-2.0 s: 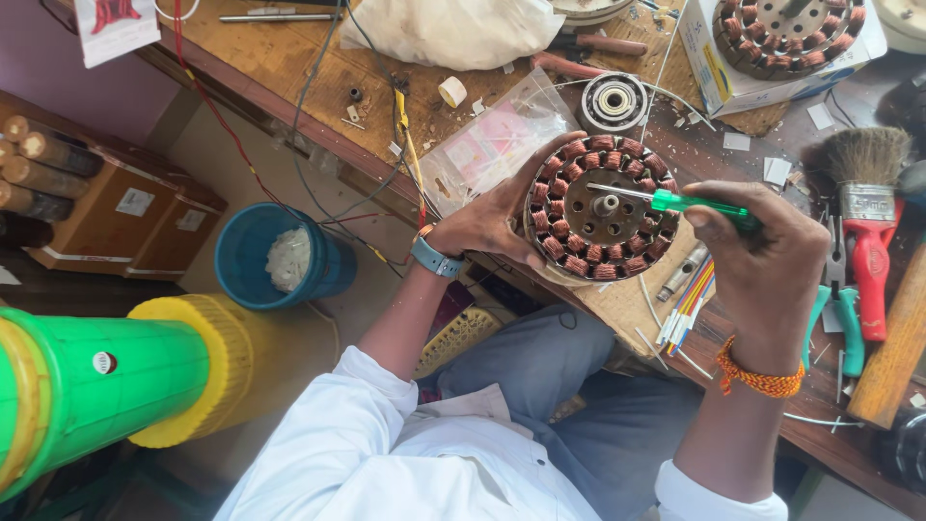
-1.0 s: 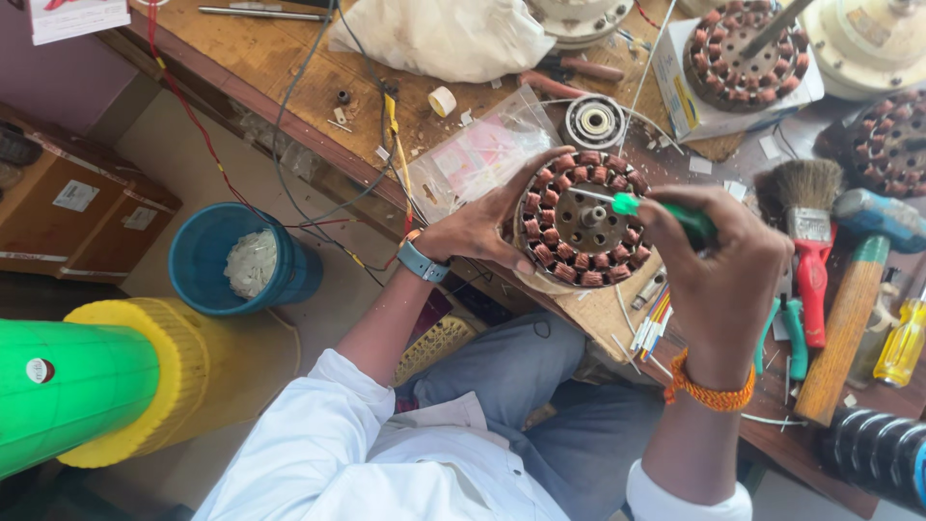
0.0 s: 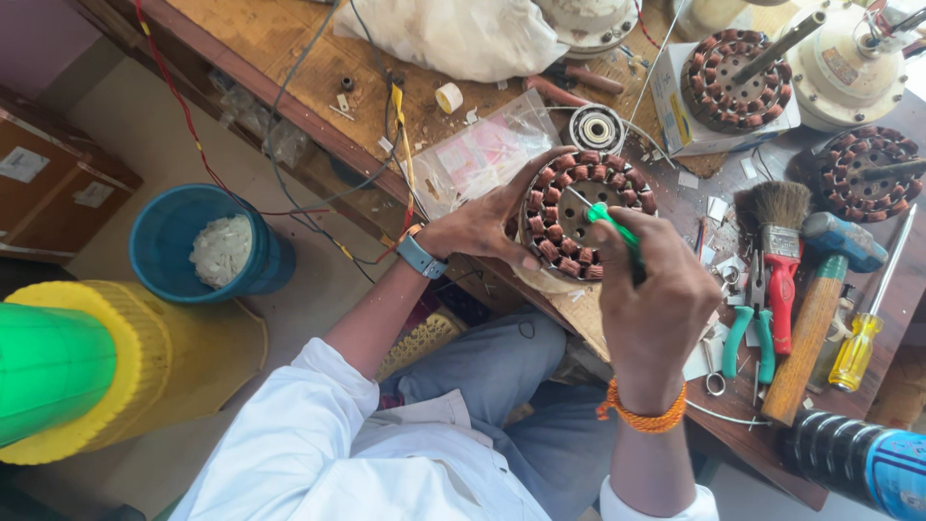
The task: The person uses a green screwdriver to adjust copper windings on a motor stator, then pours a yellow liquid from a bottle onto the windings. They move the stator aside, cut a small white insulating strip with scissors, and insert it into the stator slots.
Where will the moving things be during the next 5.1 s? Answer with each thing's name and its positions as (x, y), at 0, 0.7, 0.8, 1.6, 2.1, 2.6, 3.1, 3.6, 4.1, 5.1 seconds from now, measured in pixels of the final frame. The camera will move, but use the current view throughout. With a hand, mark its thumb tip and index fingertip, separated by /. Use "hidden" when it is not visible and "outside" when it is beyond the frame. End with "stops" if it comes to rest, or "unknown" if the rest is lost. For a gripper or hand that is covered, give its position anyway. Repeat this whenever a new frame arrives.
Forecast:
green screwdriver: (600, 216) (647, 212) (648, 200) (616, 253) (613, 241) (609, 243) (614, 267) (608, 266) (598, 266) (600, 281)
right hand: (607, 225)/(622, 215) (671, 204)/(676, 202) (674, 189)/(676, 191) (636, 250)/(639, 253) (630, 235)/(638, 238) (630, 247)/(632, 248) (640, 270)/(633, 269) (623, 266)/(622, 267) (610, 278)/(617, 273) (616, 301)/(621, 295)

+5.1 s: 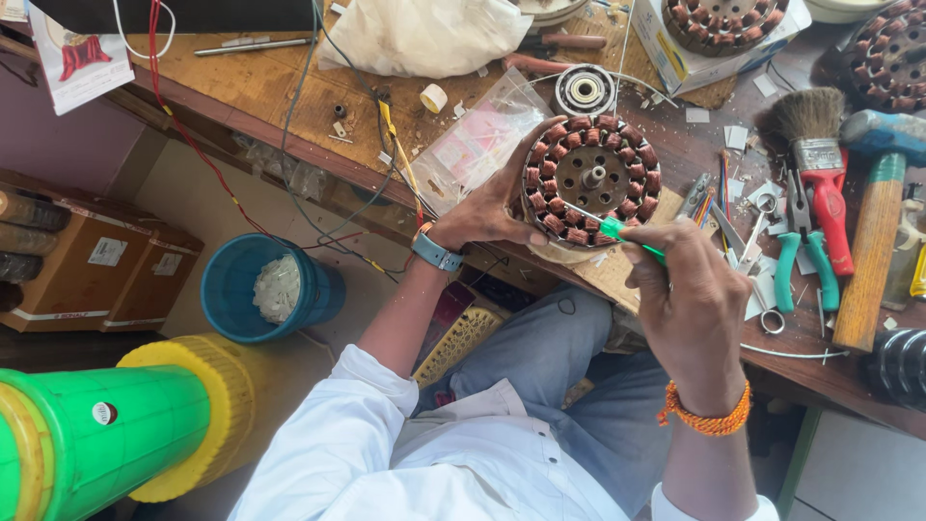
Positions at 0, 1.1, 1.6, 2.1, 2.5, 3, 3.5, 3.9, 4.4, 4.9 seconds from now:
green screwdriver: (613, 229) (777, 215) (775, 255) (788, 263) (789, 268) (711, 265) (698, 234) (701, 207) (703, 241) (705, 236)
copper-wound motor stator: (592, 181) (592, 182) (603, 183) (632, 192) (636, 191) (643, 194) (641, 207) stops
cream plastic spool stand: (564, 252) (566, 251) (568, 255) (587, 258) (604, 261) (614, 264) (614, 273) stops
small plywood board: (605, 268) (619, 260) (605, 262) (592, 235) (555, 201) (568, 198) (580, 185) stops
left hand: (548, 248)/(552, 119) (542, 256)/(544, 124) (575, 261)/(556, 119) (599, 260)/(566, 128) (623, 243)/(558, 154) (630, 250)/(613, 200) (623, 263)/(610, 217) stops
right hand: (635, 245)/(638, 238) (794, 235)/(794, 217) (794, 279)/(792, 259) (834, 298)/(812, 271) (844, 305)/(814, 278) (750, 282)/(756, 262) (700, 248)/(725, 232) (703, 208)/(718, 196) (706, 241)/(728, 234) (705, 234)/(728, 228)

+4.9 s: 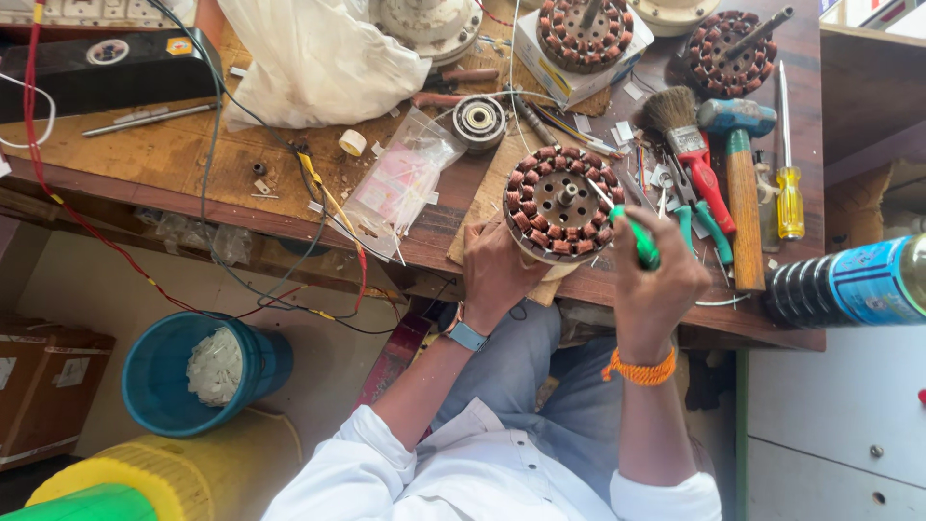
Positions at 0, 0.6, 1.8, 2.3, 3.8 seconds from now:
green screwdriver: (619, 216) (623, 242) (597, 236) (587, 232) (630, 276)
copper-wound motor stator: (563, 203) (567, 204) (602, 209) (597, 212) (585, 212)
cream plastic spool stand: (556, 266) (557, 268) (538, 222) (531, 217) (524, 222)
left hand: (558, 257)/(538, 223) (555, 262)/(536, 235) (569, 260)/(534, 202) (563, 254)/(530, 203) (555, 261)/(525, 214)
right hand: (618, 214)/(635, 205) (624, 247)/(641, 239) (588, 241)/(612, 228) (581, 234)/(601, 222) (616, 264)/(635, 250)

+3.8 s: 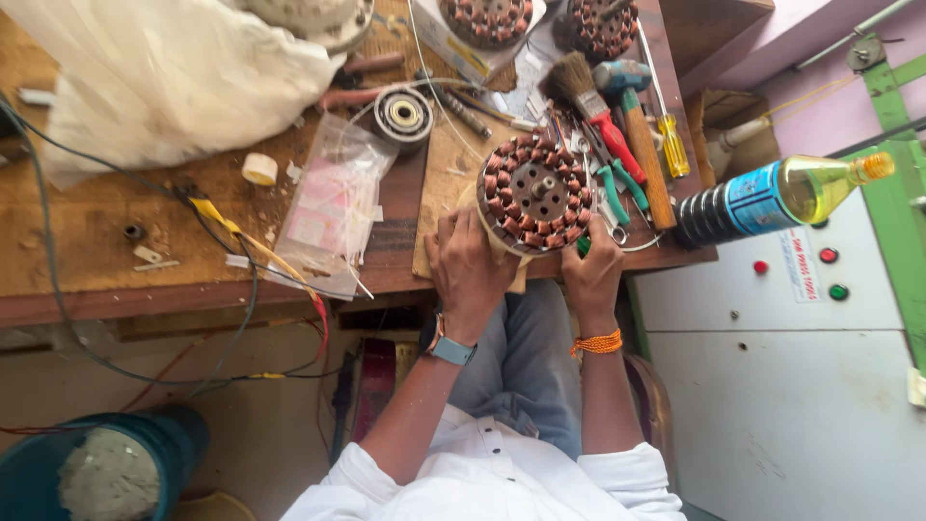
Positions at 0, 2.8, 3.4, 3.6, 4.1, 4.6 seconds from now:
plastic bottle with blue label and yellow cap: (764, 200) (807, 176) (735, 204) (714, 199) (675, 191) (717, 195)
cream plastic spool stand: (480, 217) (499, 223) stops
left hand: (524, 248)/(485, 210) (569, 357)/(567, 351) (515, 356)/(512, 343) (520, 361)/(515, 346) (522, 356)/(518, 340) (525, 356)/(520, 339)
right hand: (568, 235)/(580, 219) (763, 238)/(837, 169) (719, 246)/(728, 152) (711, 241)/(695, 149) (693, 239)/(646, 139) (726, 243)/(691, 144)

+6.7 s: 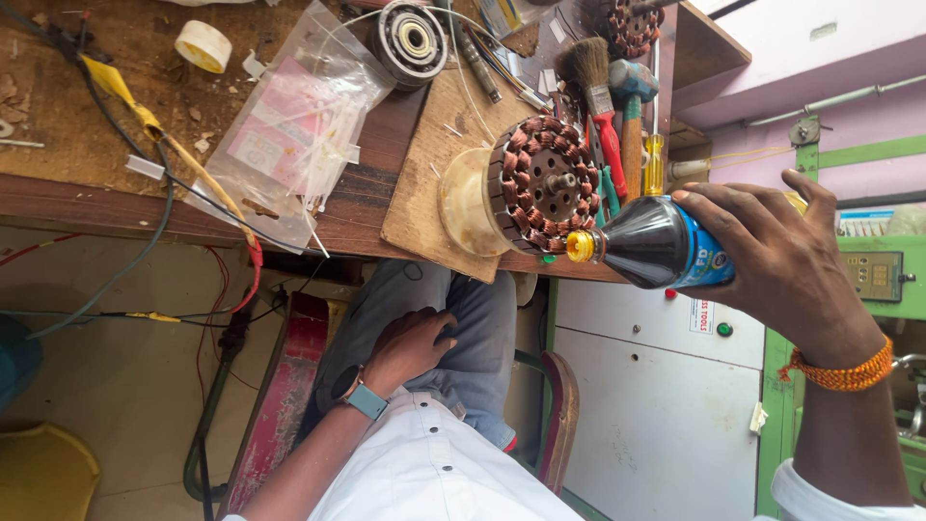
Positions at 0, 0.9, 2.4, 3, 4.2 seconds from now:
plastic bottle with blue label and yellow cap: (680, 243) (676, 229) (663, 223) (669, 222) (671, 172)
right hand: (675, 297)/(681, 196) (681, 286)/(678, 178) (670, 280)/(668, 171) (677, 279)/(679, 168) (672, 233)/(678, 119)

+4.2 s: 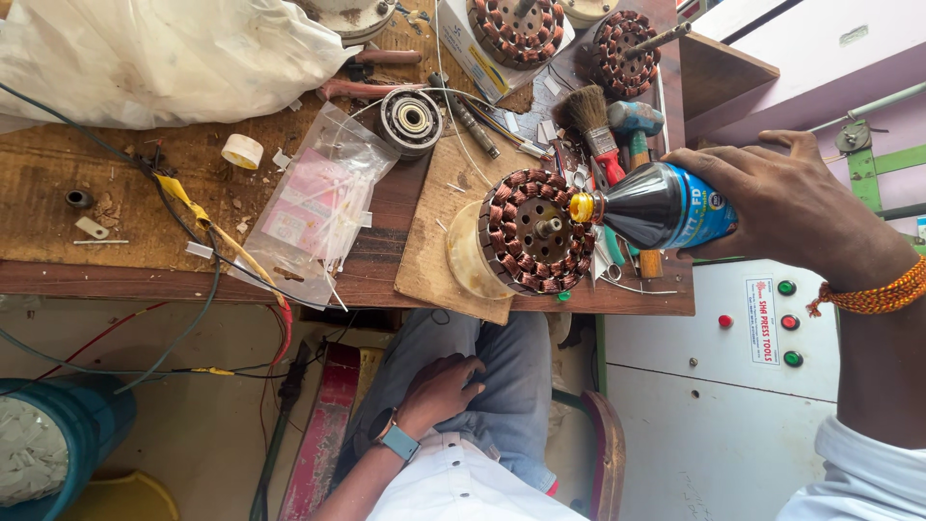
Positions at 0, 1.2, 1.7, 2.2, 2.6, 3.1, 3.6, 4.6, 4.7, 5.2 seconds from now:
plastic bottle with blue label and yellow cap: (676, 205) (691, 245) (654, 236) (646, 219) (654, 259) (710, 258) (739, 308) (699, 265) (700, 265) (701, 257)
left hand: (481, 388)/(479, 372) (482, 391)/(480, 374) (484, 392)/(481, 376) (485, 390)/(483, 375) (485, 393)/(482, 377) (473, 389)/(472, 371) (517, 385)/(526, 376) (585, 286)/(602, 264) (587, 286)/(593, 261) (577, 270)/(574, 256)
right hand: (687, 265)/(673, 156) (707, 297)/(680, 193) (682, 294)/(643, 182) (676, 283)/(632, 162) (685, 326)/(648, 197) (704, 313)/(735, 217) (747, 316)/(768, 306) (687, 273)/(726, 272) (686, 275)/(729, 275) (668, 272)/(722, 270)

